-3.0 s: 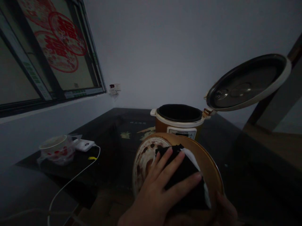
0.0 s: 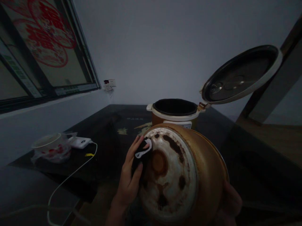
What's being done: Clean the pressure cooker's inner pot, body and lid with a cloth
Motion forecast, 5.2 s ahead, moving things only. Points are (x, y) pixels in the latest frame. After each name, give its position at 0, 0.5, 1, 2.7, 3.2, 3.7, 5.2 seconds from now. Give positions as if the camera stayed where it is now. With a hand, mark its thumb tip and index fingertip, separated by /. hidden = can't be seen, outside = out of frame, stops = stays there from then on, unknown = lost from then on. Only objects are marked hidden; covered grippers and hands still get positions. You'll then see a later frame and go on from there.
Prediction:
gold inner pot: (183, 173) (183, 171) (182, 167) (192, 171) (227, 175) (274, 180) hidden
black and white cloth: (142, 154) (150, 170) (183, 192) (125, 166) (141, 163) (155, 162) (153, 164)
left hand: (141, 160)/(144, 142) (150, 177)/(154, 156) (185, 202)/(194, 185) (111, 158)/(120, 147) (141, 160)/(136, 154) (155, 155)/(149, 146) (177, 173)/(176, 157)
right hand: (215, 178)/(208, 165) (214, 174)/(214, 169) (218, 178)/(213, 174) (228, 180)/(221, 168) unknown

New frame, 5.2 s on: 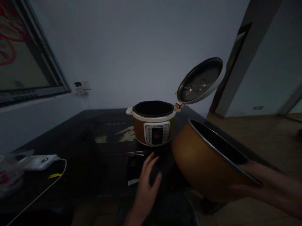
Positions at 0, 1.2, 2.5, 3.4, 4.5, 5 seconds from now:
gold inner pot: hidden (199, 156) (200, 156) (203, 149) stops
left hand: (158, 173)/(157, 158) (193, 180)/(172, 148) (195, 181)/(172, 149) (127, 159)/(127, 153) unknown

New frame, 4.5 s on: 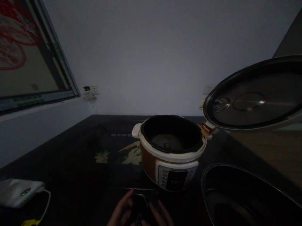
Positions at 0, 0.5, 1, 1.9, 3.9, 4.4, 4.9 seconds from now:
black and white cloth: hidden hidden outside (157, 133) (189, 144) (176, 145) (187, 137)

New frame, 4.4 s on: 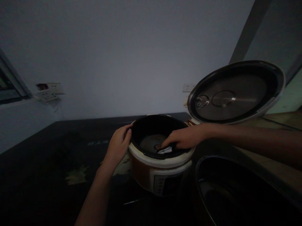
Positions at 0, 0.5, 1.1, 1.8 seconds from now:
black and white cloth: (169, 148) (176, 136) (145, 127) (144, 128)
right hand: (177, 146)/(159, 153) (175, 130)/(172, 137) (153, 136)/(154, 135) (151, 135)/(151, 134)

